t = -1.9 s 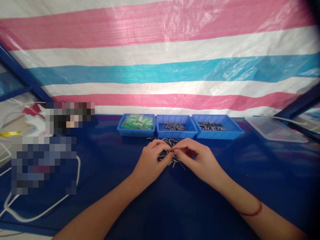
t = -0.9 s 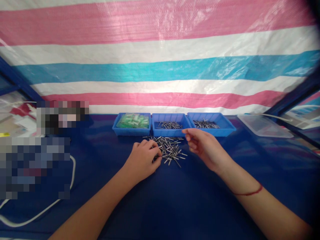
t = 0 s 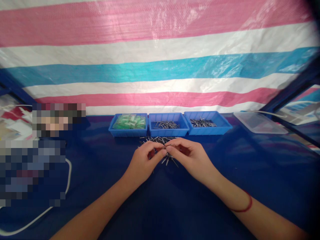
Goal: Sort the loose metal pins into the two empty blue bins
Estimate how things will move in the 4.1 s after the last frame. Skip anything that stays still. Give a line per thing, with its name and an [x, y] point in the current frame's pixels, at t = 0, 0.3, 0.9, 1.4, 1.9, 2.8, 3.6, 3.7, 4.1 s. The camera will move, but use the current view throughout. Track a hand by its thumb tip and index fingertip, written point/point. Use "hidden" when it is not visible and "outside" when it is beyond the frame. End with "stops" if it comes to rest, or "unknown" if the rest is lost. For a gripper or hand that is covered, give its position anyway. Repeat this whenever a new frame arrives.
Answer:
metal pin: hidden hidden hidden [163, 148] [163, 149] [182, 123] hidden hidden hidden
left hand: [165, 152]/[165, 151] [163, 150]/[161, 149] [156, 155]/[158, 154] [160, 149]/[161, 150] [166, 151]/[164, 152] [163, 151]/[162, 145] [163, 157]/[162, 156] [164, 158]/[162, 158] [161, 150]/[160, 151]
right hand: [168, 149]/[166, 149] [166, 151]/[164, 151] [199, 119]/[196, 122] [166, 149]/[165, 149] [167, 151]/[167, 152] [186, 129]/[183, 131] [175, 138]/[174, 143] [175, 139]/[174, 144] [167, 148]/[167, 147]

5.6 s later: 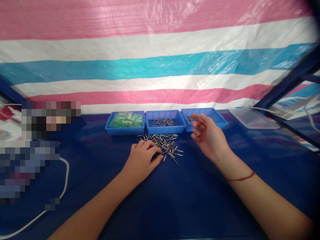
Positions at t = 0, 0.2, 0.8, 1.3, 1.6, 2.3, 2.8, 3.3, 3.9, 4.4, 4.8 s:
metal pin: hidden hidden hidden hidden hidden hidden hidden [162, 146] [159, 144] [170, 130] hidden
left hand: [161, 157]/[161, 154] [160, 153]/[160, 153] [161, 149]/[160, 149] [162, 150]/[161, 150] [162, 149]/[161, 150] [163, 158]/[161, 157] [156, 146]/[156, 149] [162, 150]/[163, 147] [159, 148]/[160, 147] [161, 150]/[160, 146] [159, 154]/[159, 155]
right hand: [198, 115]/[192, 116] [179, 128]/[176, 132] [165, 145]/[166, 148] [165, 146]/[164, 147] [164, 147]/[165, 150] [197, 120]/[191, 121] [166, 145]/[166, 145] [165, 145]/[166, 148] [165, 147]/[164, 146] [170, 138]/[170, 140] [191, 121]/[186, 122]

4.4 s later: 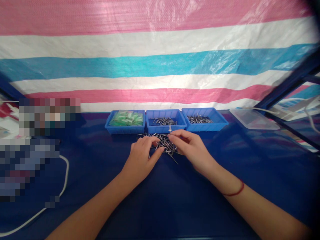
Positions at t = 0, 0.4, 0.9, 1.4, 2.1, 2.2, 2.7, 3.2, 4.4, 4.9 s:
metal pin: hidden hidden [162, 146] [162, 144] [168, 140] [169, 140] hidden hidden hidden hidden
left hand: [161, 149]/[160, 145] [159, 153]/[159, 154] [159, 147]/[158, 144] [159, 146]/[159, 146] [159, 145]/[160, 145] [159, 146]/[161, 146] [150, 158]/[140, 158] [150, 154]/[148, 157] [162, 151]/[160, 148] [162, 149]/[157, 145]
right hand: [171, 138]/[171, 139] [192, 120]/[186, 122] [166, 150]/[165, 153] [165, 148]/[161, 150] [168, 143]/[167, 142] [169, 141]/[168, 142] [193, 120]/[192, 112] [167, 146]/[164, 147] [162, 148]/[158, 146] [165, 145]/[162, 147]

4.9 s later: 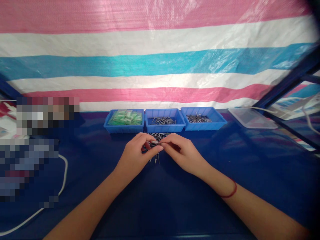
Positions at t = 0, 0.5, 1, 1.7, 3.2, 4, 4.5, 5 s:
left hand: [160, 148]/[155, 144] [154, 157]/[152, 153] [151, 151]/[150, 153] [160, 148]/[160, 148] [155, 154]/[152, 156] [160, 148]/[160, 146] [158, 146]/[158, 146] [146, 150]/[143, 150]
right hand: [164, 144]/[160, 146] [190, 118]/[184, 119] [165, 145]/[162, 148] [163, 142]/[163, 146] [170, 136]/[168, 141] [163, 143]/[163, 146] [162, 146]/[160, 147] [198, 114]/[192, 115]

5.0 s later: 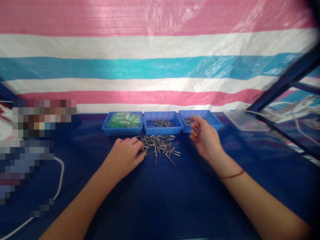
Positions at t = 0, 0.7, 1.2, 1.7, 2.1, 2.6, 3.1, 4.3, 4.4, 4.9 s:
metal pin: hidden hidden hidden hidden hidden hidden hidden [161, 143] [164, 143] [189, 117]
left hand: [145, 153]/[142, 153] [146, 154]/[147, 155] [155, 149]/[156, 149] [157, 150]/[159, 149] [156, 148]/[155, 146] [157, 156]/[153, 153] [153, 154]/[151, 155] [155, 146]/[156, 146] [156, 146]/[155, 146] [153, 148]/[154, 142]
right hand: [196, 117]/[190, 118] [166, 142]/[163, 146] [158, 150]/[158, 151] [162, 147]/[160, 148] [162, 148]/[160, 148] [199, 115]/[190, 118] [169, 137]/[167, 143] [162, 146]/[164, 146] [164, 146]/[165, 145] [191, 120]/[192, 120]

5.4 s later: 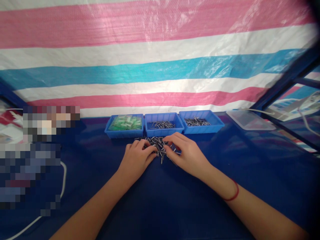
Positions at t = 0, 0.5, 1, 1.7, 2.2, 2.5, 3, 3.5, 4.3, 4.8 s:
metal pin: hidden hidden hidden hidden [159, 147] [158, 147] [167, 140] hidden hidden hidden
left hand: [155, 155]/[156, 152] [158, 156]/[157, 156] [152, 153]/[152, 149] [152, 151]/[154, 148] [155, 149]/[155, 145] [154, 147]/[154, 147] [158, 150]/[160, 146] [156, 158]/[149, 160] [157, 148]/[155, 144] [155, 146]/[156, 144]
right hand: [167, 147]/[163, 143] [164, 153]/[161, 153] [167, 147]/[165, 150] [161, 154]/[160, 155] [164, 147]/[161, 149] [160, 151]/[158, 153] [173, 140]/[172, 142] [182, 130]/[180, 123] [162, 151]/[158, 153] [163, 148]/[161, 149]

